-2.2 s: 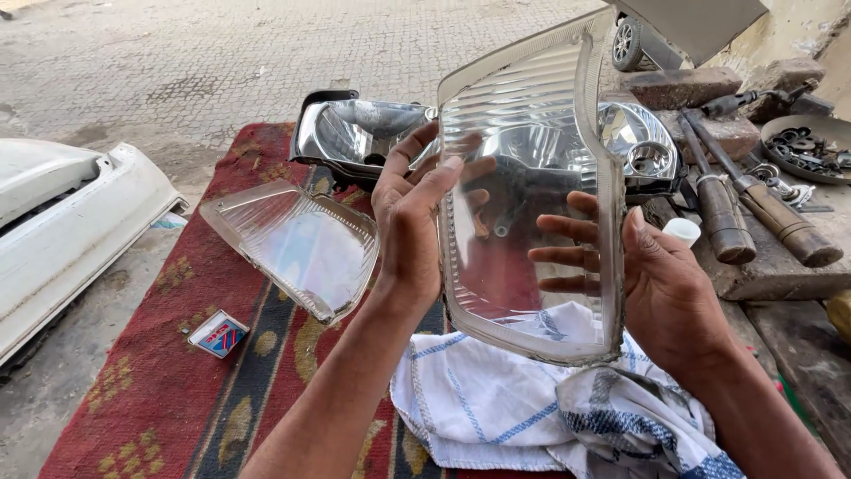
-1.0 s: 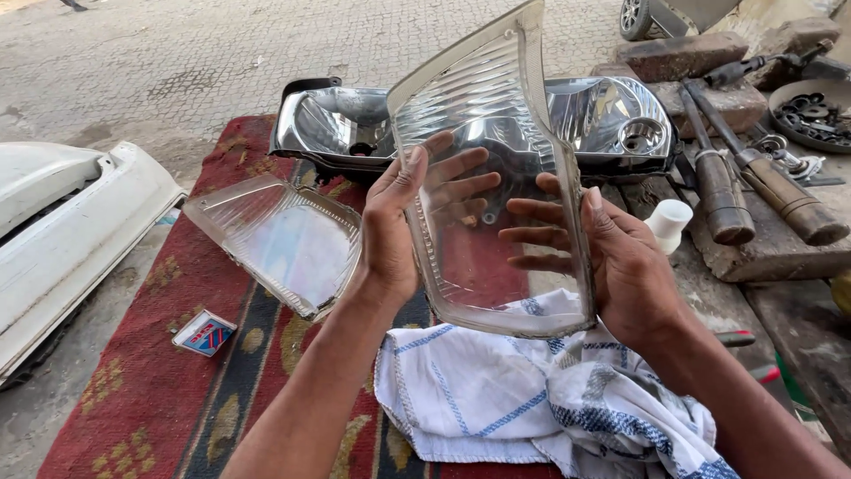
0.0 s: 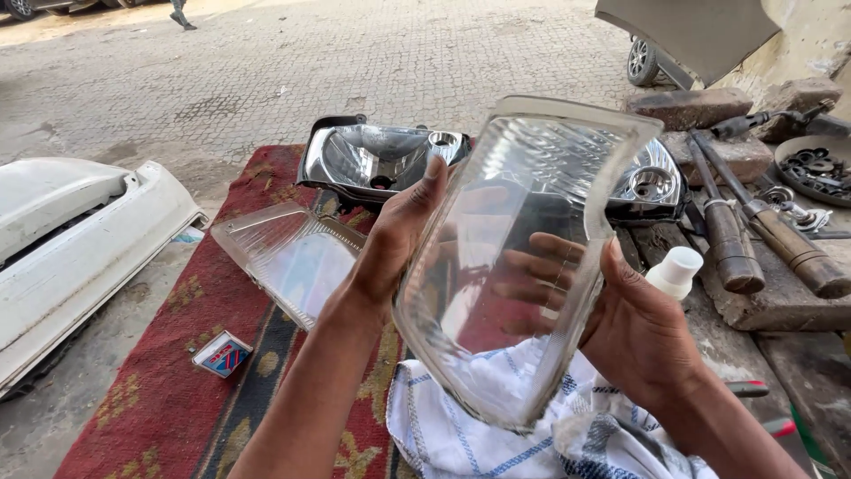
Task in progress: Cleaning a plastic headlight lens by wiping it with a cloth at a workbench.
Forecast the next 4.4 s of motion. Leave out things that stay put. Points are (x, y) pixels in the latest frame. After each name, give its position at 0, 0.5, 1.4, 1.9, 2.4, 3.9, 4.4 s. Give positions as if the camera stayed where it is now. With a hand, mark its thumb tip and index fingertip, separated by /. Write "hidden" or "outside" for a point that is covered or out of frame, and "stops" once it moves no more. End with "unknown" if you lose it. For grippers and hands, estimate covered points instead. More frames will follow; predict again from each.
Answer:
clear plastic headlight lens: (516, 253) (549, 233) (555, 224) (563, 223) (570, 235) (534, 189) (536, 192)
left hand: (439, 165)/(494, 168) (430, 176)/(465, 177) (401, 167)/(446, 173) (413, 170)/(453, 163) (484, 181)/(533, 224) (375, 157)/(404, 151) (376, 158)/(404, 159)
right hand: (609, 247)/(532, 241) (583, 325)/(539, 244) (580, 324)/(533, 229) (596, 326)/(542, 229) (526, 310)/(581, 215) (677, 229)/(654, 191) (673, 235)/(652, 200)

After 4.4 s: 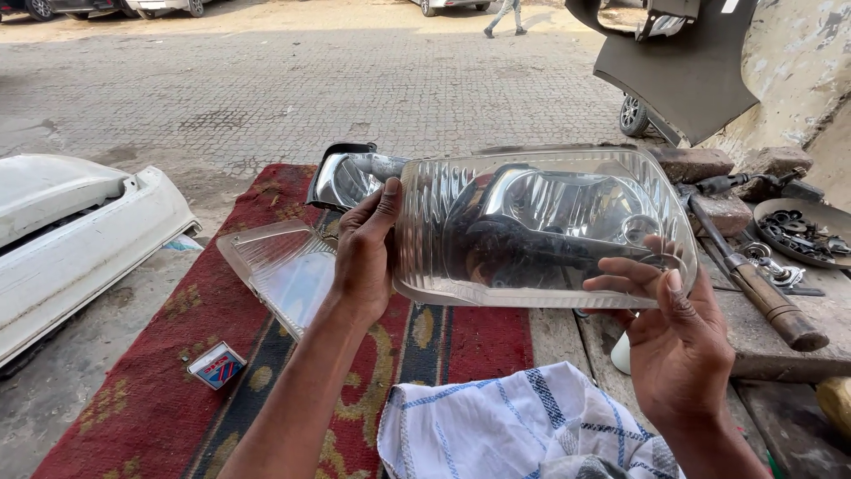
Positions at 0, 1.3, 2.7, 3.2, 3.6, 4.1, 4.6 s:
clear plastic headlight lens: (543, 229) (499, 237) (326, 194) (365, 215) (441, 260) (421, 231) (453, 244)
white cloth with blue stripes: (525, 426) (525, 426) (598, 443) (594, 423) (590, 469) (600, 462) (583, 441)
left hand: (398, 186)/(422, 188) (395, 187)/(408, 183) (208, 153)/(331, 97) (268, 144)/(387, 114) (417, 356)/(381, 198) (353, 178)/(387, 180) (432, 218)/(440, 122)
right hand: (666, 278)/(646, 245) (551, 338)/(578, 329) (623, 281)/(609, 310) (674, 255)/(643, 265) (584, 370)/(558, 316) (614, 374)/(588, 299) (570, 304)/(595, 279)

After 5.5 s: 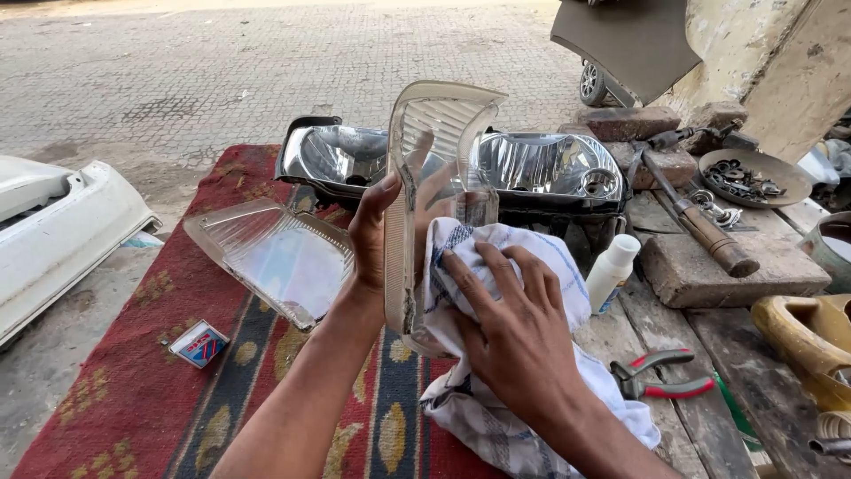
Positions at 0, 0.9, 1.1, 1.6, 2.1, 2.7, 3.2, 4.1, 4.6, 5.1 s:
clear plastic headlight lens: (436, 213) (435, 212) (441, 214) (449, 227) (453, 245) (452, 245) (460, 249) (451, 255) (448, 257) (438, 250)
white cloth with blue stripes: (532, 349) (522, 339) (526, 342) (542, 335) (546, 311) (539, 316) (545, 315) (540, 306) (532, 320) (531, 316)
left hand: (395, 181)/(435, 133) (395, 189)/(444, 140) (401, 192)/(450, 145) (414, 202)/(453, 198) (424, 186)/(466, 167) (445, 196)/(475, 171) (468, 201)/(486, 173) (441, 195)/(470, 194) (454, 186)/(484, 166) (412, 196)/(436, 192)
right hand: (447, 313)/(449, 256) (422, 280)/(433, 223) (417, 288)/(430, 224) (451, 254)/(460, 192) (448, 216)/(478, 146) (448, 204)/(497, 164) (457, 194)/(491, 178) (444, 212)/(489, 150) (454, 225)/(497, 189) (414, 244)/(452, 187)

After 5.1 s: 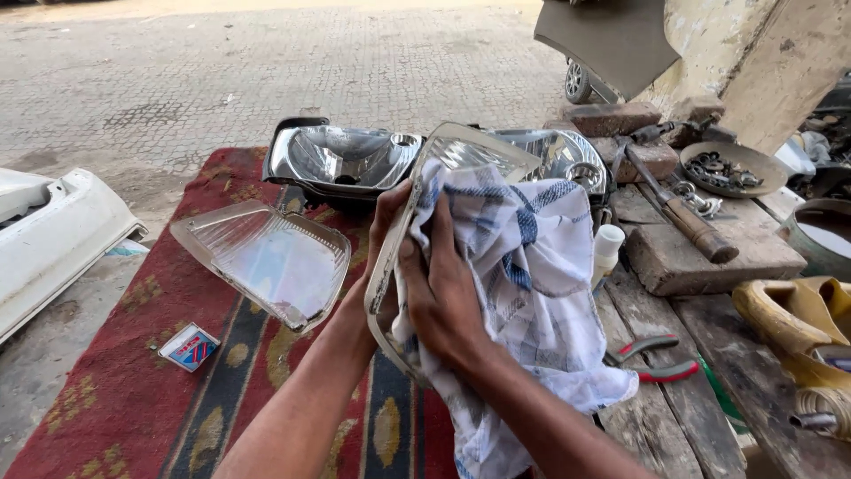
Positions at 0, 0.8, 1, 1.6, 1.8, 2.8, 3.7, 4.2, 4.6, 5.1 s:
clear plastic headlight lens: (428, 246) (435, 234) (424, 229) (423, 233) (421, 232) (407, 205) (425, 229) (444, 240) (445, 244) (455, 244)
white cloth with blue stripes: (519, 306) (521, 328) (513, 329) (511, 320) (508, 331) (502, 354) (504, 364) (498, 361) (505, 344) (505, 354)
left hand: (401, 194)/(426, 189) (420, 180)/(455, 156) (409, 177)/(447, 158) (396, 185)/(434, 173) (410, 193)/(431, 157) (379, 173)/(419, 149) (406, 192)/(448, 165) (439, 201)/(480, 191) (464, 210)/(487, 171) (467, 203)/(478, 150)
right hand: (403, 238)/(440, 182) (418, 236)/(460, 204) (412, 242)/(451, 208) (407, 245)/(420, 188) (395, 280)/(394, 218) (388, 329)/(398, 297) (408, 329)/(408, 313) (448, 253)/(464, 197) (446, 233)/(501, 155) (472, 202)/(519, 166)

